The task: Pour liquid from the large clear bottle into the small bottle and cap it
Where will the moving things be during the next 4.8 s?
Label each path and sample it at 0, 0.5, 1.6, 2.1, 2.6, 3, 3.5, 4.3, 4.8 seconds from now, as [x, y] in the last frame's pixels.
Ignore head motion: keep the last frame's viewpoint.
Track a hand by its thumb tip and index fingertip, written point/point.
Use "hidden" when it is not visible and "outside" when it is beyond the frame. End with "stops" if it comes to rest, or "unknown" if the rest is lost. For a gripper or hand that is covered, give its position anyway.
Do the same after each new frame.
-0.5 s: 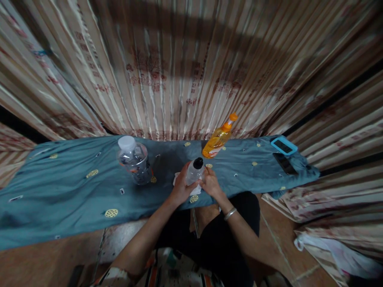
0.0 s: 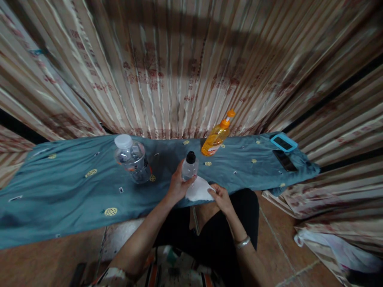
small clear bottle with pink label and black cap: [190, 167] [193, 171] [192, 170] [191, 173] [191, 172] [190, 170] [190, 174] [189, 176] [178, 181]
white paper tissue: [199, 190] hidden [198, 174] [195, 165] [197, 180] [201, 183] [202, 180] [195, 186] [194, 185]
left hand: [196, 175]/[189, 160] [198, 180]/[191, 161] [198, 183]/[188, 162] [193, 184]/[191, 171] [195, 185]/[184, 163] [196, 180]/[185, 162] [195, 180]/[183, 161] [196, 183]/[180, 165] [186, 184]/[176, 175]

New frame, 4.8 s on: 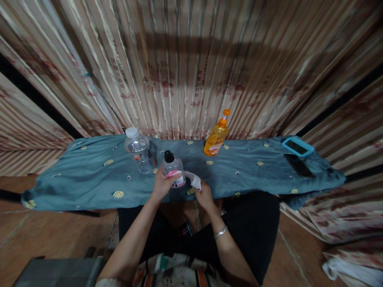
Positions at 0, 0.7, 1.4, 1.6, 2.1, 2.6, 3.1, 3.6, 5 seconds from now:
small clear bottle with pink label and black cap: [174, 169] [175, 171] [203, 163] [217, 155] [217, 152] stops
white paper tissue: [193, 179] [197, 179] [182, 180] [182, 180] [182, 180] [182, 180] [184, 179] [186, 178] [189, 170]
left hand: [182, 173]/[174, 166] [185, 175]/[174, 166] [209, 170]/[201, 160] [224, 164]/[217, 152] [219, 166]/[211, 154] [221, 165]/[210, 153] [200, 185]/[201, 172] [166, 195]/[169, 188] [151, 181]/[145, 172]
right hand: [191, 182]/[192, 175] [193, 175]/[192, 171] [198, 176]/[201, 168] [211, 167]/[213, 163] [213, 161]/[216, 158] [216, 160]/[218, 157] [216, 168]/[220, 161] [178, 188]/[180, 177] [184, 171]/[185, 168]

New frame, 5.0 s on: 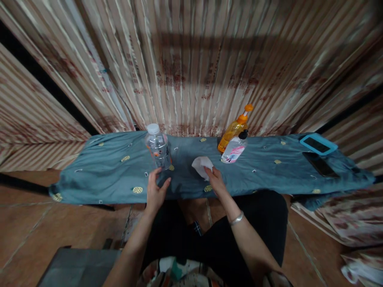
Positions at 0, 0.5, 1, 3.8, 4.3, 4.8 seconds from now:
white paper tissue: [202, 166] [203, 142] hidden [183, 160] [196, 171] [211, 155]
large clear bottle with white cap: [158, 147] [166, 145] [176, 155] [168, 164] [164, 161] [147, 142]
left hand: [169, 177]/[162, 167] [175, 155]/[162, 146] [183, 166]/[173, 155] [176, 175]/[164, 160] [172, 172]/[159, 161] [157, 152]/[143, 144]
right hand: [200, 167]/[200, 164] [199, 141]/[197, 140] unknown

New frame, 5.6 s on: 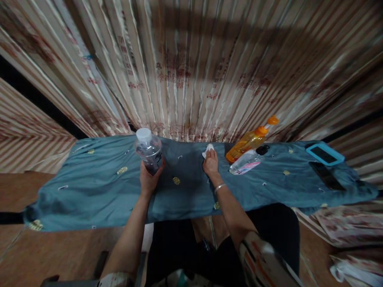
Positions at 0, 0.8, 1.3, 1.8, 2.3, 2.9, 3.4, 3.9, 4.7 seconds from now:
white paper tissue: [208, 151] [222, 186] [212, 156] [191, 177] [190, 186] [207, 186] [172, 181] [232, 190] [188, 187]
right hand: [197, 156]/[201, 150] [207, 194]/[210, 184] [203, 161]/[206, 155] [187, 188]/[187, 179] [183, 199]/[182, 188] [199, 198]/[200, 188] [164, 195]/[164, 184] [223, 204]/[224, 194] [182, 199]/[179, 189]

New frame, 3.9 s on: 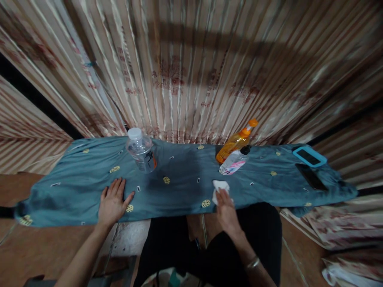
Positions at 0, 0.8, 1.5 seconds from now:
white paper tissue: [220, 190] [178, 186] [202, 182]
right hand: [211, 203]/[212, 193] [172, 198]/[169, 188] [211, 182]/[213, 173]

